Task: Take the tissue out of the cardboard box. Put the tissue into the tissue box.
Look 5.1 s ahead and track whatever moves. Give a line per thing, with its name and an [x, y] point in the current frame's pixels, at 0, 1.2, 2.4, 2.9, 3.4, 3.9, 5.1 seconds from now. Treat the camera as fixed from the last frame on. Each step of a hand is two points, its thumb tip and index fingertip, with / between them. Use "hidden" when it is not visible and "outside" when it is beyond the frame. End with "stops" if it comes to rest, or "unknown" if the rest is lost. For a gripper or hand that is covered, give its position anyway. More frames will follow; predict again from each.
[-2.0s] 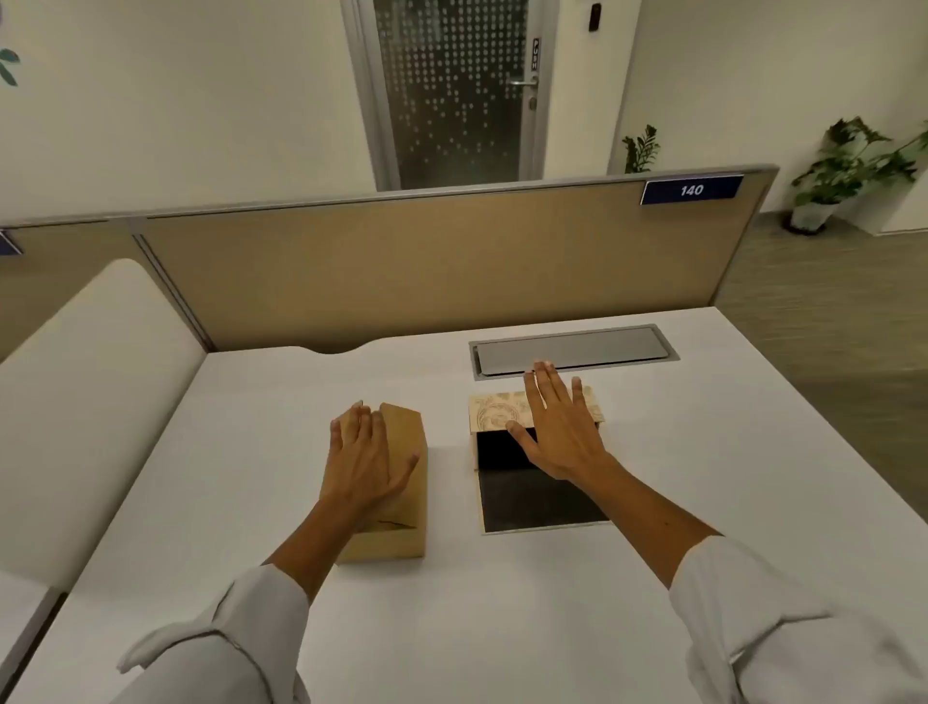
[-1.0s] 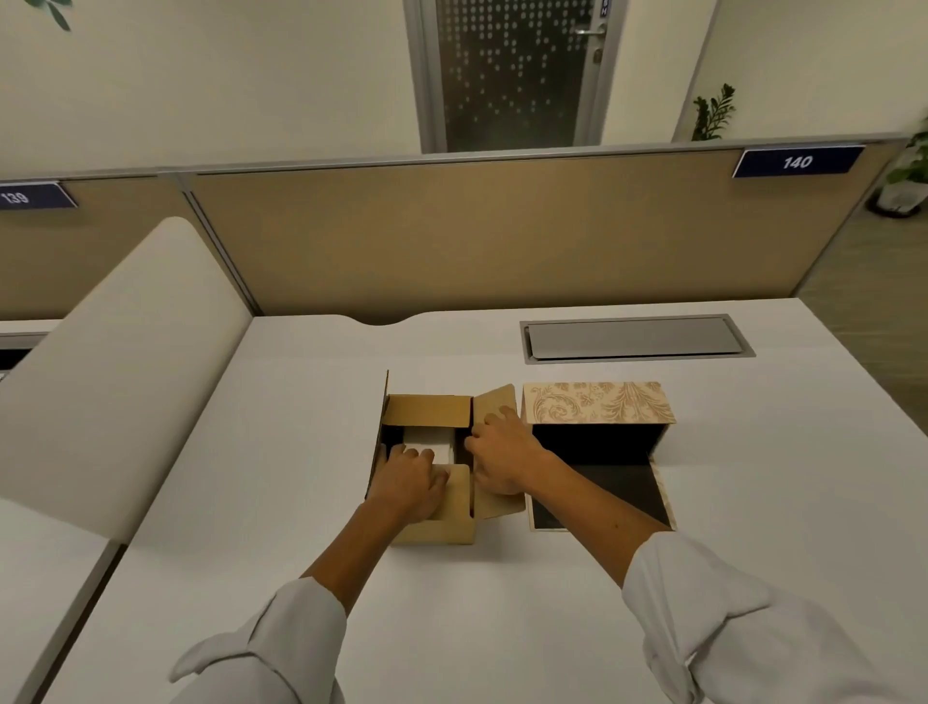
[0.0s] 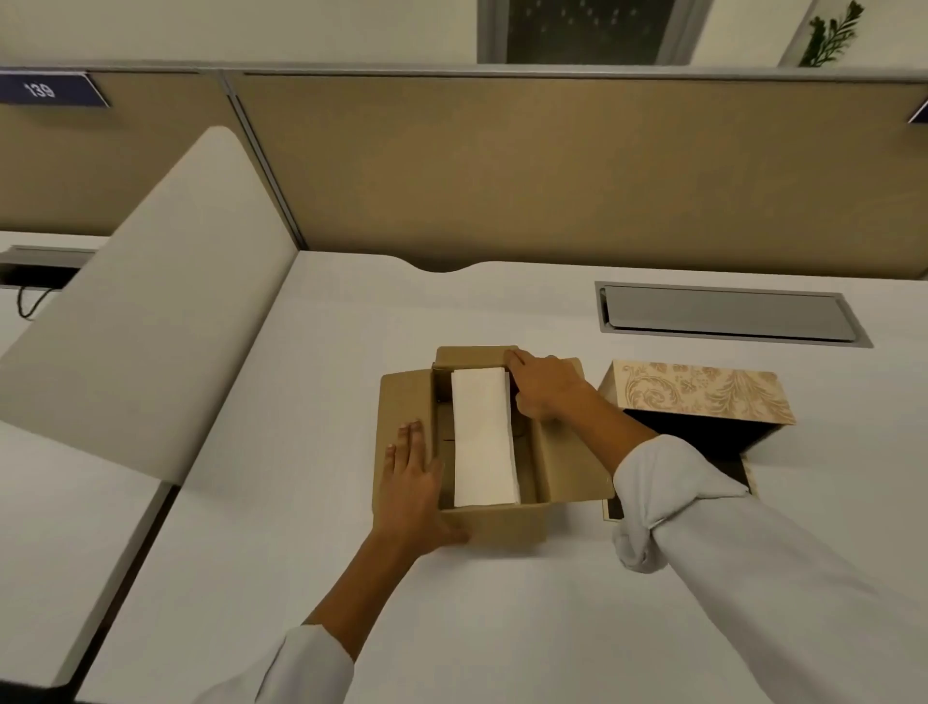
brown cardboard box: [487, 447] [466, 430] stops
stack of white tissues: [483, 435] [458, 419] [587, 428] [661, 440] [735, 470] [756, 521] [683, 558]
left hand: [471, 526]/[435, 441] [463, 511]/[416, 419] [572, 384]/[545, 391] [638, 420]/[606, 411] [700, 458]/[656, 433] [729, 531]/[667, 463] [641, 601]/[604, 518]
right hand: [523, 390]/[511, 346] [434, 424]/[473, 415] [559, 411]/[556, 404] [778, 453]/[723, 416] [811, 511]/[779, 461] [822, 553]/[794, 462] [725, 600]/[740, 515]

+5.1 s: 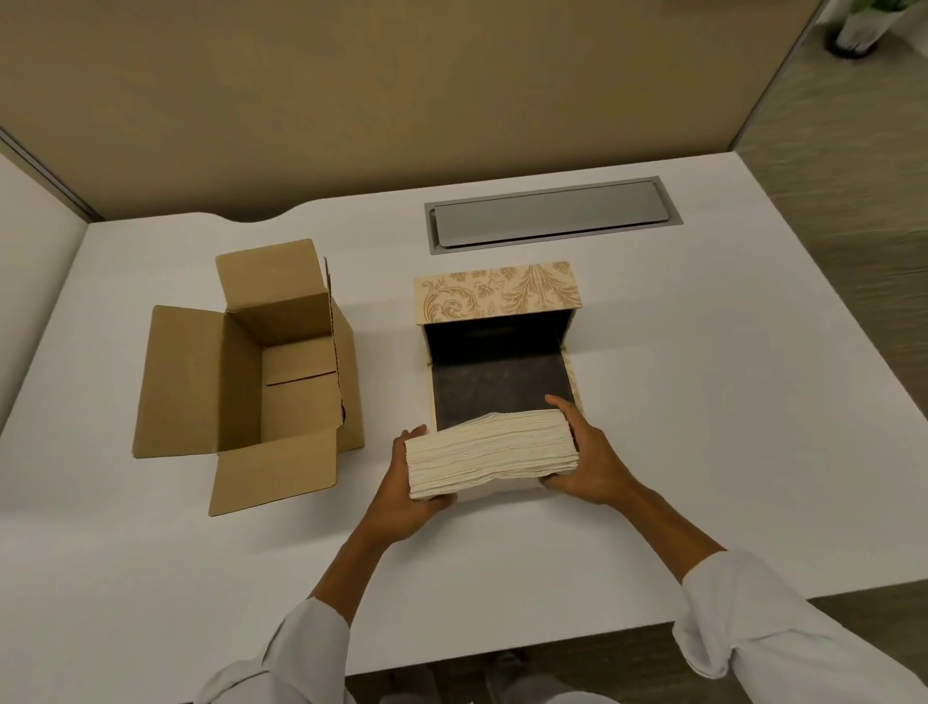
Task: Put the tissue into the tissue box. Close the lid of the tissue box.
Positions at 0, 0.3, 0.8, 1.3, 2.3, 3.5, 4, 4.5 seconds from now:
stack of white tissues: [490, 453] [497, 399] [507, 364] [507, 361] [508, 358] [504, 382] stops
floral patterned tissue box: [499, 334] [499, 334] [499, 334] [499, 334] [504, 306] [504, 346] [502, 350] [506, 364]
left hand: [458, 501]/[426, 434] [458, 398]/[440, 392] [463, 343]/[462, 361] [455, 368]/[438, 375] [520, 412]/[507, 375] [529, 434]/[520, 382] [547, 422]/[516, 380] [540, 463]/[504, 393]
right hand: [534, 481]/[545, 402] [544, 396]/[545, 380] [548, 351]/[553, 360] [547, 343]/[557, 358] [541, 288]/[567, 265] [469, 303]/[485, 332] [470, 315]/[492, 336] [475, 335]/[495, 369]

